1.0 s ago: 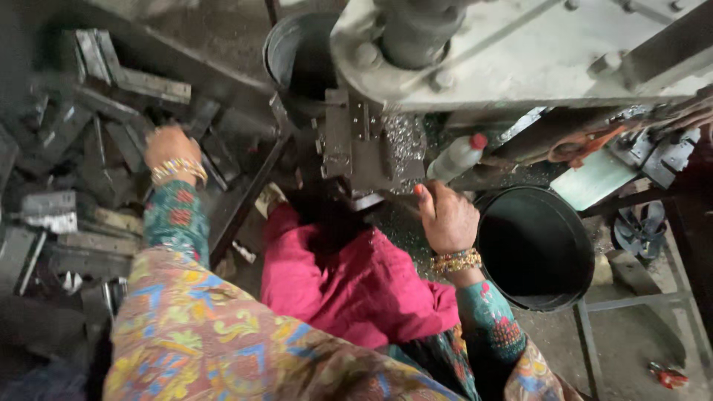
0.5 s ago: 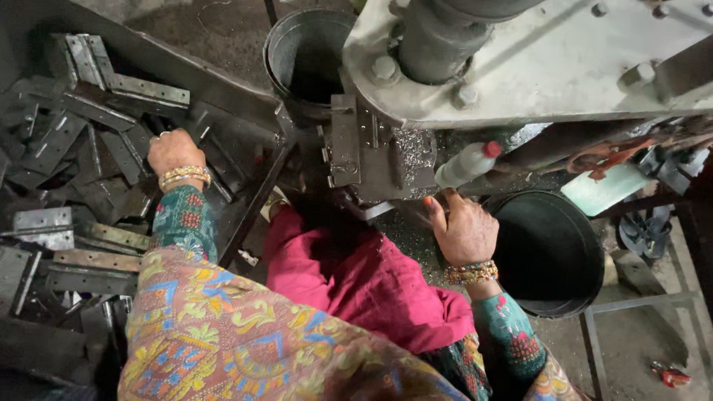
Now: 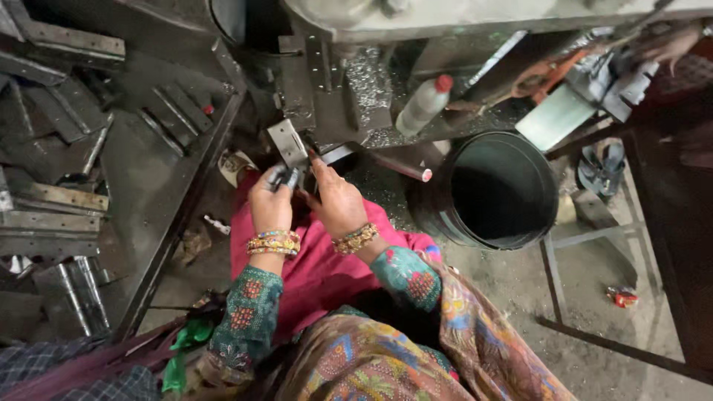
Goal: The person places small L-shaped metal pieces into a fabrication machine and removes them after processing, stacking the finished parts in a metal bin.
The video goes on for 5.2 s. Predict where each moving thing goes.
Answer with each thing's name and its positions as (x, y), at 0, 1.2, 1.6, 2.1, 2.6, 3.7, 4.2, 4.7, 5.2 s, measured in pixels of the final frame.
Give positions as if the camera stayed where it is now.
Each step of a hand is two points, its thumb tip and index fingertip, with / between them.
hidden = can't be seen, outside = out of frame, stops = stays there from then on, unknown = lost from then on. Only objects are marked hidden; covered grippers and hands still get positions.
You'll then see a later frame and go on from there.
L-shaped metal hinge plate: (289, 145) (308, 107) (310, 95) (311, 84) (311, 74) (309, 76) (321, 113) (310, 129) (306, 117)
metal machine lever with red tip: (396, 165) (379, 181) (376, 165) (378, 172) (382, 177) (378, 170) (375, 165) (371, 164) (376, 187)
left hand: (291, 176)/(291, 167) (327, 126)/(325, 122) (327, 119)/(323, 120) (327, 108)/(323, 107) (320, 94)/(316, 97) (318, 102)/(321, 72) (330, 139)/(337, 122) (326, 157)/(327, 143) (326, 138)/(325, 134)
right hand: (307, 194)/(315, 158) (385, 195)/(395, 198) (378, 177)/(392, 174) (378, 184)/(395, 184) (382, 190)/(398, 194) (372, 170)/(389, 173) (371, 164)/(387, 167) (366, 164)/(387, 164) (381, 201)/(394, 202)

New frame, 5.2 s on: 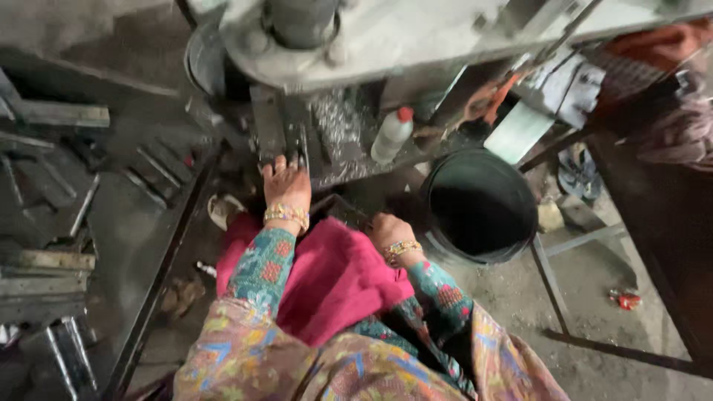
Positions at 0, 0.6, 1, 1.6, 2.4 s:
L-shaped metal hinge plate: (283, 155) (284, 146) (285, 135) (279, 117) hidden
metal machine lever with red tip: (356, 213) (353, 214) (358, 214) (359, 211) (351, 193)
left hand: (304, 172)/(303, 168) (301, 160)/(297, 156) (304, 146)/(302, 139) (294, 128)/(292, 127) (227, 171)/(205, 157)
right hand: (364, 226)/(377, 226) (363, 218)/(374, 219) (362, 229)/(377, 230) (363, 219)/(380, 222) (363, 191)/(378, 181)

